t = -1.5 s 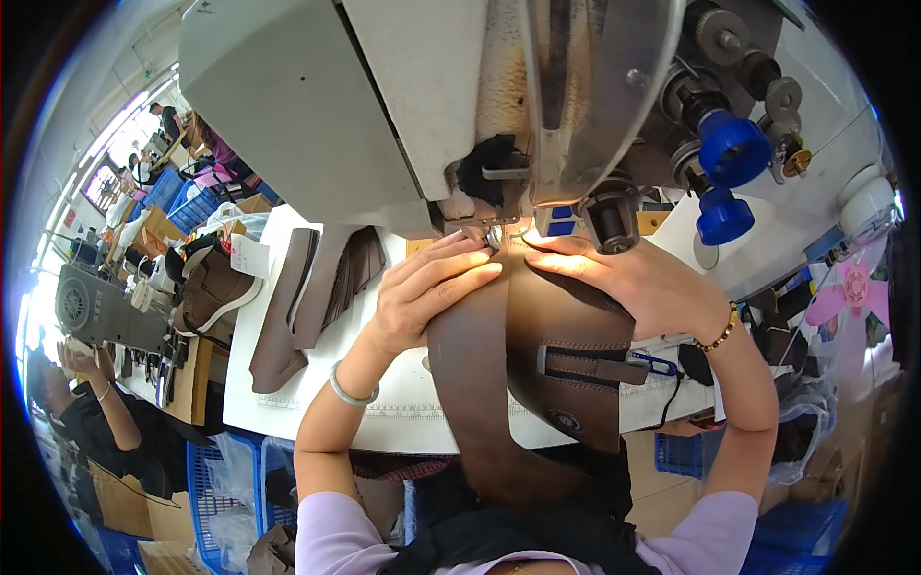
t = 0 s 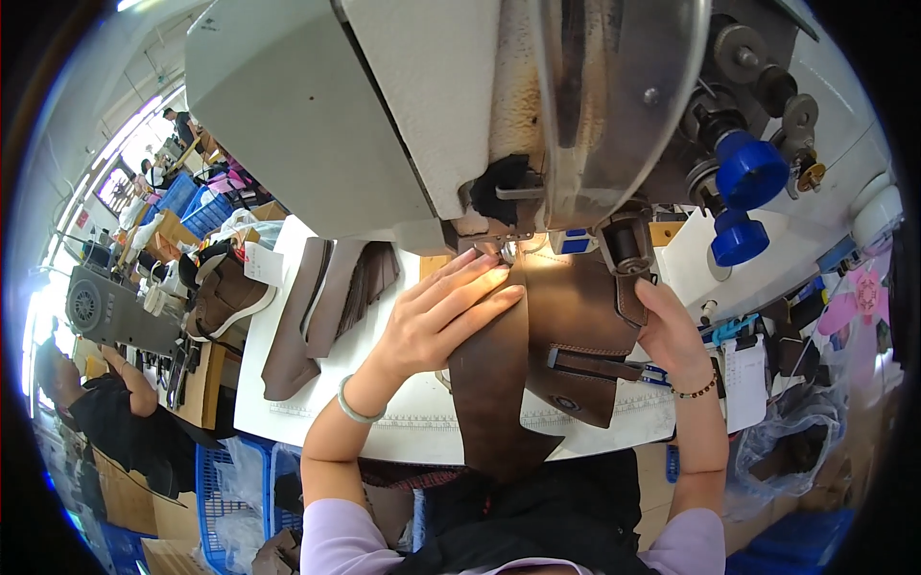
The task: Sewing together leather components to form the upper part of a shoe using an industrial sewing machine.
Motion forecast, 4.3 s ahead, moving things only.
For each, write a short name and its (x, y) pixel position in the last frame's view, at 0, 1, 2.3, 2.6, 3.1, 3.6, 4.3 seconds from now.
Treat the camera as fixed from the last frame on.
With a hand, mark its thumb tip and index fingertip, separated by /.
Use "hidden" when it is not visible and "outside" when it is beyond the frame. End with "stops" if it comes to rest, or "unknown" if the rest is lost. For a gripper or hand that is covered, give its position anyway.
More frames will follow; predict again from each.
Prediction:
right hand: (643, 279)/(612, 278) (625, 269)/(606, 262) (610, 220)/(600, 233) (628, 295)/(623, 290) (609, 310)/(596, 298) (604, 317)/(597, 312) (605, 310)/(594, 299)

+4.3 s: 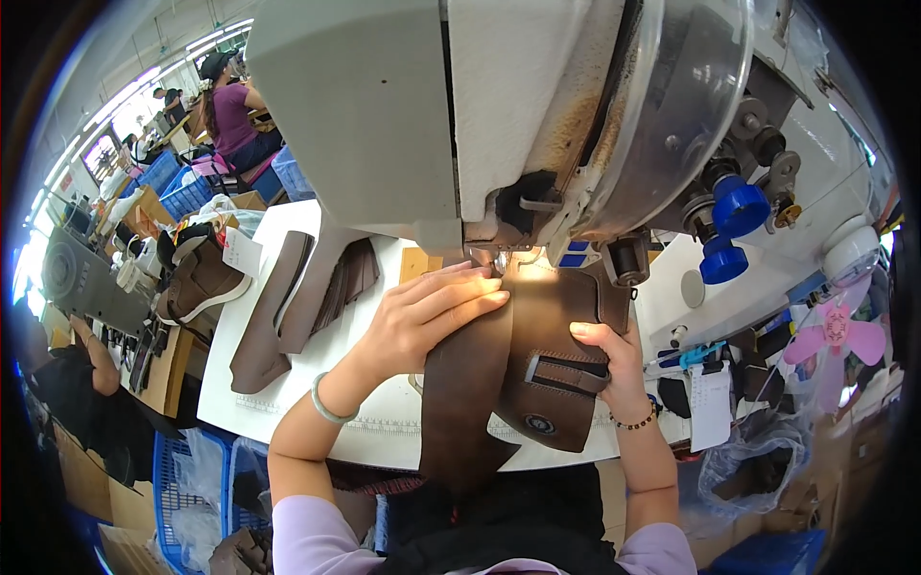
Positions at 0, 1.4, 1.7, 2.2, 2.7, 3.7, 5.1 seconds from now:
long plain brown leather piece: (465, 371) (462, 373) (465, 369) (449, 403) (453, 402) (461, 383) (460, 386)
left hand: (475, 336)/(499, 294) (477, 331)/(497, 293) (475, 330)/(499, 293) (472, 322)/(487, 291) (468, 335)/(498, 318) (479, 332)/(496, 338) (478, 337)/(490, 328)
right hand: (580, 326)/(569, 315) (577, 258)/(572, 280) (601, 357)/(589, 335) (571, 361)/(553, 326) (575, 359)/(550, 314) (572, 359)/(552, 313) (569, 369)/(549, 313)

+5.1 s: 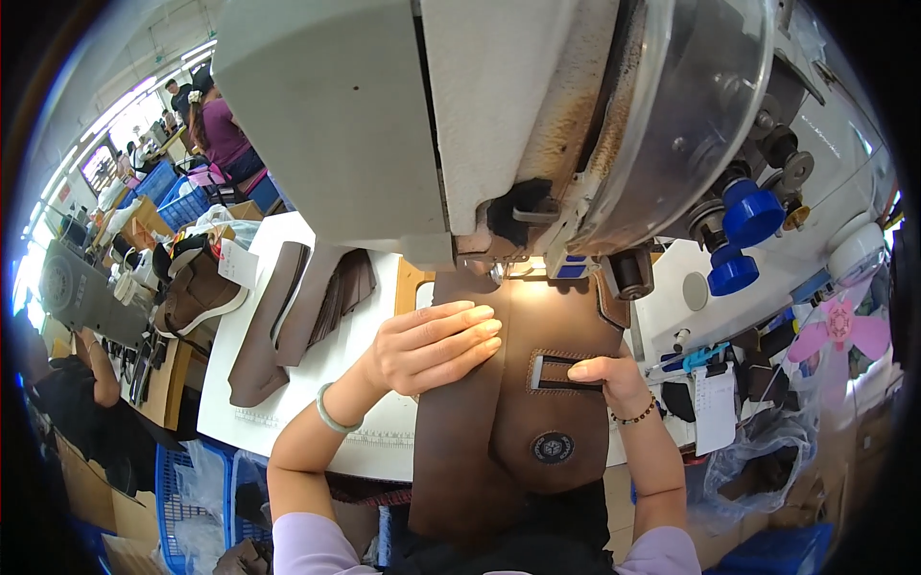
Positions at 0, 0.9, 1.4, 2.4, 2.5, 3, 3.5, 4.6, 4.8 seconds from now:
long plain brown leather piece: (459, 400) (457, 389) (457, 368) (462, 378) (461, 381) (464, 388) (466, 374) (464, 372) (466, 380)
brown leather shoe panel with round badge and strap: (558, 369) (556, 355) (552, 350) (556, 343) (557, 345) (560, 356) (560, 340) stops
right hand: (571, 378)/(550, 321) (561, 415)/(547, 362) (562, 412)/(544, 356) (565, 410)/(547, 352) (565, 412)/(546, 352) (567, 418)/(546, 359) (573, 400)/(556, 335) (570, 372)/(551, 313) (573, 372)/(554, 312)

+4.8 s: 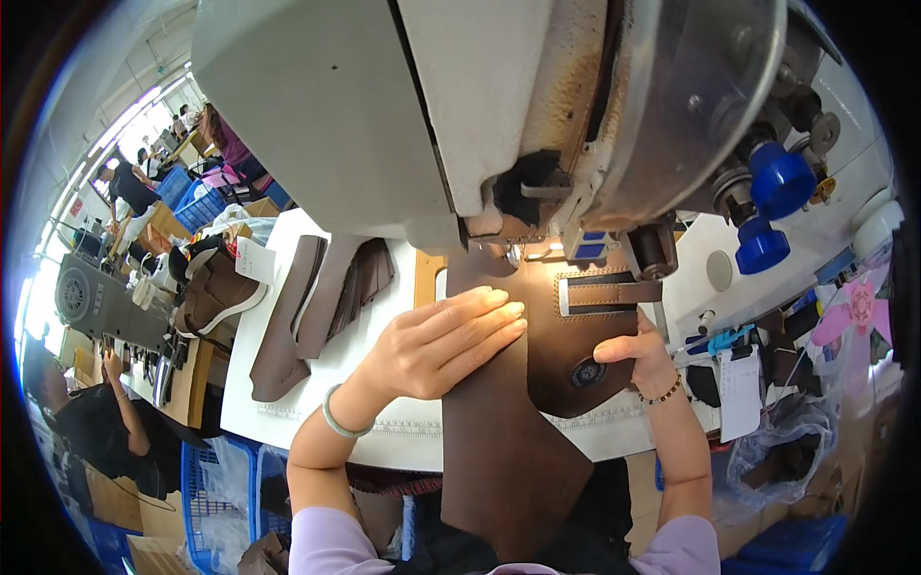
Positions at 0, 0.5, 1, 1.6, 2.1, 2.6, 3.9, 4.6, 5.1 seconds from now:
long plain brown leather piece: (486, 367) (487, 364) (490, 353) (492, 354) (495, 353) (497, 360) (490, 348) (493, 351) (495, 325)
brown leather shoe panel with round badge and strap: (578, 316) (578, 310) (581, 301) (580, 300) (582, 303) (584, 308) (579, 298) (582, 294) (579, 284)
left hand: (487, 344)/(510, 317) (486, 337)/(511, 307) (488, 326)/(514, 294) (487, 328)/(500, 288) (482, 350)/(508, 317) (479, 349)/(506, 319) (483, 360)/(509, 326) (481, 354)/(509, 319) (483, 336)/(507, 302)
right hand: (597, 356)/(576, 294) (600, 344)/(575, 288) (601, 326)/(578, 281) (597, 330)/(574, 291) (595, 334)/(572, 291) (596, 339)/(574, 299) (596, 335)/(571, 282) (600, 326)/(575, 275) (595, 309)/(577, 257)

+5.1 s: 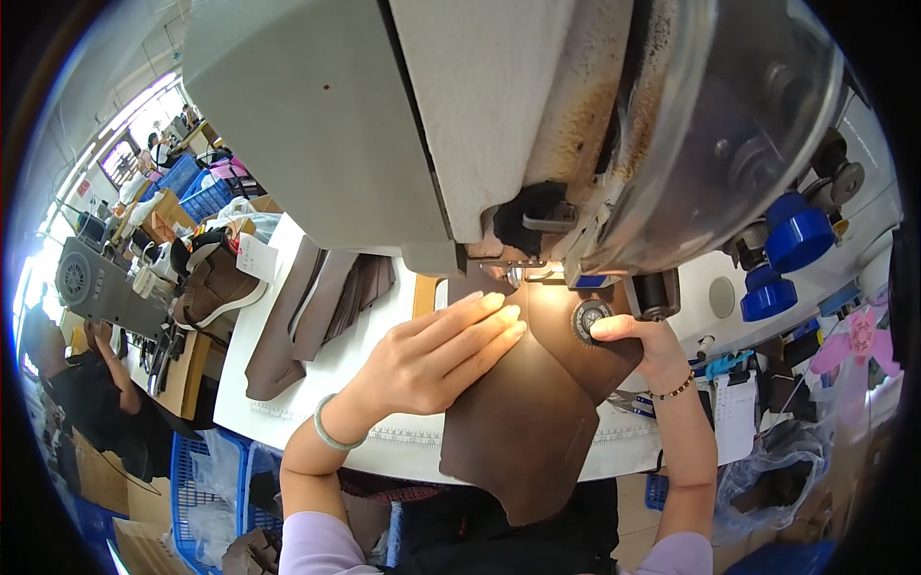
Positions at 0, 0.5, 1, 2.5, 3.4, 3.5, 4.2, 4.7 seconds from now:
long plain brown leather piece: (494, 345) (492, 336) (493, 344) (492, 338) (484, 334) (481, 333) (483, 303) (473, 319)
left hand: (481, 355)/(507, 323) (487, 342)/(499, 295) (478, 379)/(517, 335) (484, 347)/(523, 309) (470, 334)/(506, 305) (440, 352)/(479, 308) (479, 363)/(490, 310) (492, 398)/(519, 343)
right hand: (596, 333)/(580, 278) (601, 326)/(595, 265) (601, 327)/(589, 283) (603, 317)/(596, 281) (594, 321)/(594, 276) (591, 322)/(597, 267) (595, 317)/(584, 297) (596, 320)/(587, 295)

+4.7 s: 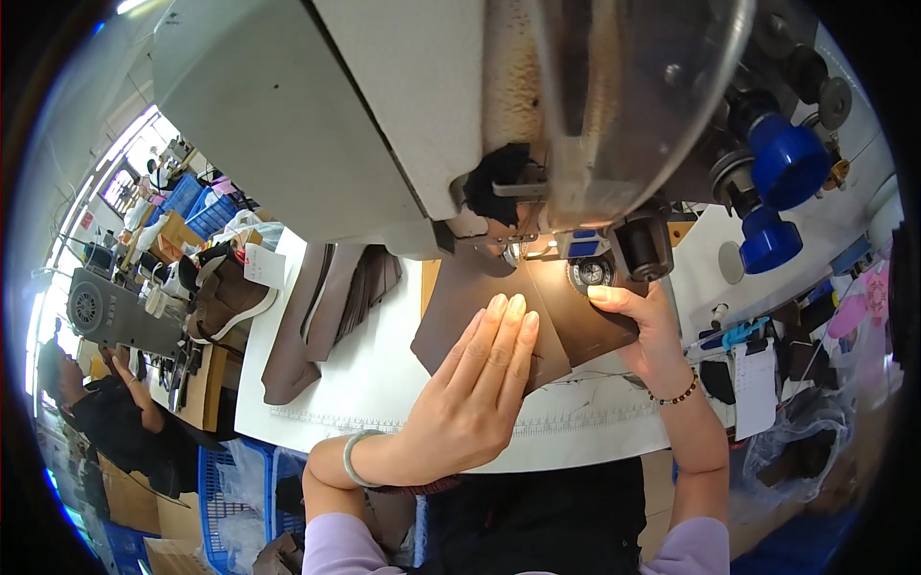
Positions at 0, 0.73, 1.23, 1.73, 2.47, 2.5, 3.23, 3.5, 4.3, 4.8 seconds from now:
long plain brown leather piece: (475, 299) (470, 288) (468, 284) (462, 282) (468, 286) (470, 285) (470, 293) (465, 296) (461, 286) (458, 282)
left hand: (501, 378)/(523, 318) (503, 372)/(521, 306) (486, 366)/(518, 306) (490, 353)/(513, 306) (507, 351)/(518, 338) (509, 350)/(519, 339) (517, 353)/(527, 347) (511, 356)/(522, 349) (511, 338)/(520, 330) (507, 328)/(517, 320)
right hand: (600, 289)/(589, 265) (599, 288)/(585, 266) (592, 296)/(580, 268) (581, 317)/(550, 294) (589, 314)/(553, 297) (590, 314)/(554, 297) (559, 336)/(559, 334) (555, 340)/(554, 338) (557, 343)/(556, 336) (558, 334)/(554, 323)

